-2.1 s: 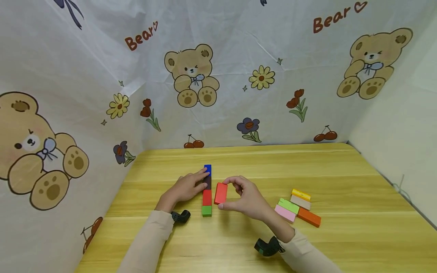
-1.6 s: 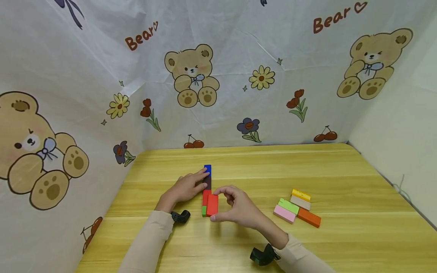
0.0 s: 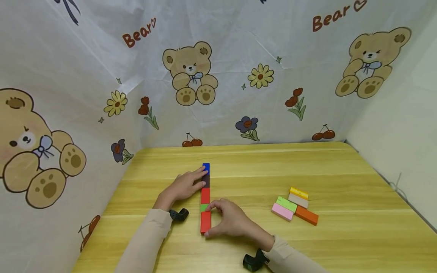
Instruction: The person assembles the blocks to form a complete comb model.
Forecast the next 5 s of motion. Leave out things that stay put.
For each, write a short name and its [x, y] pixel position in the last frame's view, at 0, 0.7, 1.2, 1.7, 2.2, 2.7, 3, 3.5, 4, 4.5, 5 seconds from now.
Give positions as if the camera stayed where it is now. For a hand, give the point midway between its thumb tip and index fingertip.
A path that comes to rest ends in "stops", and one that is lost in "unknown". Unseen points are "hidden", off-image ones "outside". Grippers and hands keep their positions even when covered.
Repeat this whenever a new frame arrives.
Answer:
right hand: [207, 225] [206, 228] [206, 228] [206, 226] [211, 221] [231, 205] [253, 193] [272, 200] [285, 215] stops

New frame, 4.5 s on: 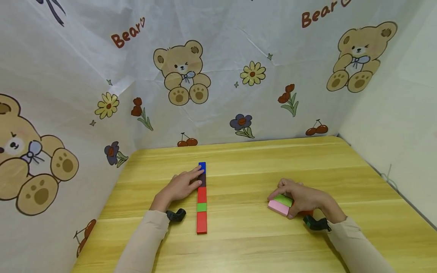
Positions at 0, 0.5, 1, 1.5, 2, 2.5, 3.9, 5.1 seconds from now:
pink rectangular block: [279, 208] [278, 208] [276, 208] [274, 194] [263, 193] [254, 188] [213, 226] [202, 243]
right hand: [282, 211] [281, 212] [279, 210] [276, 197] [265, 194] [256, 192] [213, 231] [202, 248]

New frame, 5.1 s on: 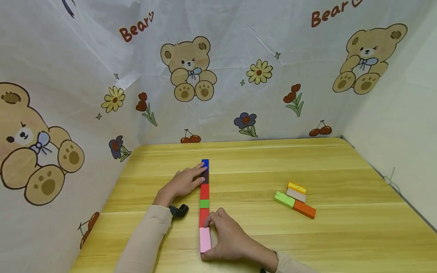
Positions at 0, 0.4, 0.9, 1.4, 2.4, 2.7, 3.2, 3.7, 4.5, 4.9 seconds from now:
right hand: [205, 245] [204, 246] [203, 246] [204, 243] [242, 199] [255, 191] [276, 182] [285, 190] [285, 198] [284, 201]

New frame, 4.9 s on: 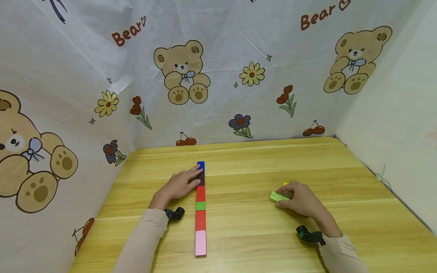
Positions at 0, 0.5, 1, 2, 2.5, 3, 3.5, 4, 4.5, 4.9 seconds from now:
light green rectangular block: [280, 197] [280, 197] [276, 197] [268, 178] [244, 165] [224, 163] [217, 163] [213, 164] stops
right hand: [279, 200] [279, 201] [276, 199] [268, 178] [245, 166] [225, 164] [218, 164] [212, 166] stops

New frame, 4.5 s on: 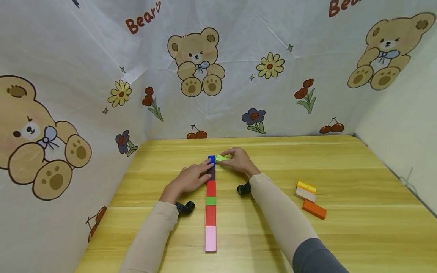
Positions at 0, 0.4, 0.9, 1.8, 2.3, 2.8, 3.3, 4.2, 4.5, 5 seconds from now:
right hand: [223, 160] [222, 159] [221, 161] [227, 160] [238, 161] [258, 166] [286, 166] [315, 185] [314, 189] [315, 189]

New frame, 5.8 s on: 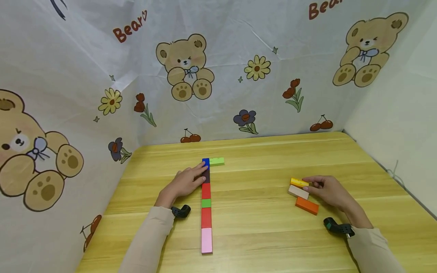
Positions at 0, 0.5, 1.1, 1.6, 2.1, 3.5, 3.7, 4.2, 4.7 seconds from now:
yellow rectangular block: [300, 183] [300, 182] [301, 178] [300, 172] [290, 165] [236, 160] [230, 163] [221, 169] [219, 173]
right hand: [307, 185] [308, 183] [309, 179] [307, 174] [298, 166] [242, 161] [237, 164] [226, 169] [223, 172]

